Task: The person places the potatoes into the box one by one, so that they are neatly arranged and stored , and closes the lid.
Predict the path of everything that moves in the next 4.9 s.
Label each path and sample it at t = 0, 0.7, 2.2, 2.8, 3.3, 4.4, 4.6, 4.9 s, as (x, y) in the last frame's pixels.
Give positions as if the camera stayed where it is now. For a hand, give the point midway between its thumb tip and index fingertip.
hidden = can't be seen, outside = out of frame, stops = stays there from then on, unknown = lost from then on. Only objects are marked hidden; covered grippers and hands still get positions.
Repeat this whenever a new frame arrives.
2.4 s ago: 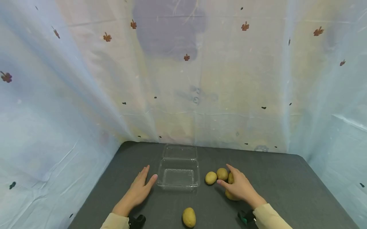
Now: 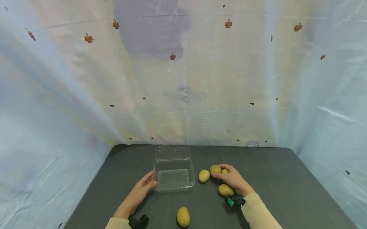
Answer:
round brownish potato: (216, 170) (221, 162) (171, 172) (169, 177) (171, 176) (164, 173) stops
right hand: (214, 171) (219, 163) (167, 173) (165, 180) (170, 178) (164, 171) (169, 168) (178, 171)

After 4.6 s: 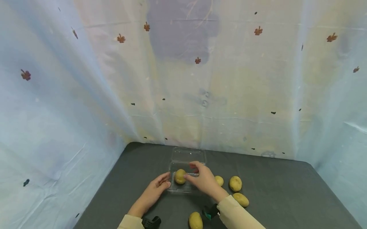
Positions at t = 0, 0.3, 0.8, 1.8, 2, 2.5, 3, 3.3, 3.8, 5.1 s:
oval yellow potato: (196, 221) (196, 221) (196, 221) (196, 221) (195, 221) (197, 217) (204, 185) (203, 175) (195, 168) (188, 175)
right hand: (184, 171) (194, 174) (200, 196) (194, 221) (193, 222) (194, 218) (200, 186) (200, 176) (192, 169) (184, 176)

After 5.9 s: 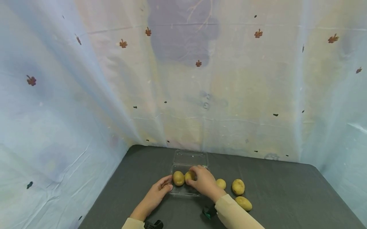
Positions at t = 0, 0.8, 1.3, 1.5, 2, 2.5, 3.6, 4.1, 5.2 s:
elongated yellow potato: (244, 204) (244, 204) (244, 204) (244, 204) (244, 204) (244, 204) (245, 208) (244, 210) (223, 180)
right hand: (185, 177) (200, 186) (216, 195) (222, 198) (234, 203) (240, 208) (239, 210) (239, 212) (217, 181)

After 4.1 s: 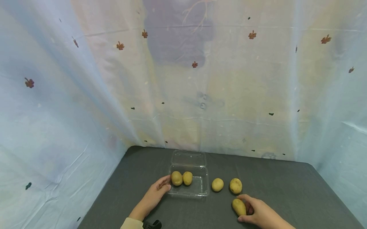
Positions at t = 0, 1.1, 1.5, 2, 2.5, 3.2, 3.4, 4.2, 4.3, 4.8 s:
elongated yellow potato: (239, 207) (218, 178) (212, 176) (203, 179) (199, 179) stops
right hand: (236, 210) (214, 180) (207, 178) (198, 180) (194, 181) (193, 178) (194, 178) (193, 177) (193, 178) (193, 181)

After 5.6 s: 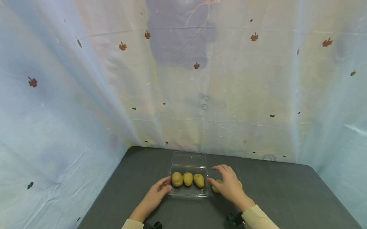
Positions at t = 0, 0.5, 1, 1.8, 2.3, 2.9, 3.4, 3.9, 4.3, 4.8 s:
right hand: (208, 176) (218, 180) (223, 182) (228, 184) (229, 186) (230, 187) (231, 187) (233, 185) (232, 181) (229, 180)

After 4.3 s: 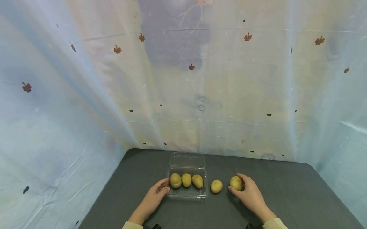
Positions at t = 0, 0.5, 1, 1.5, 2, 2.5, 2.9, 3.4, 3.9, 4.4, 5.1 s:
plump yellow potato: (236, 183) (233, 181) (232, 180) (227, 178) (218, 172) (210, 172) (200, 177) (185, 185) (178, 186) (175, 189) (178, 191)
right hand: (231, 181) (228, 180) (226, 179) (222, 176) (212, 171) (204, 170) (195, 177) (179, 185) (172, 186) (174, 191) (191, 179)

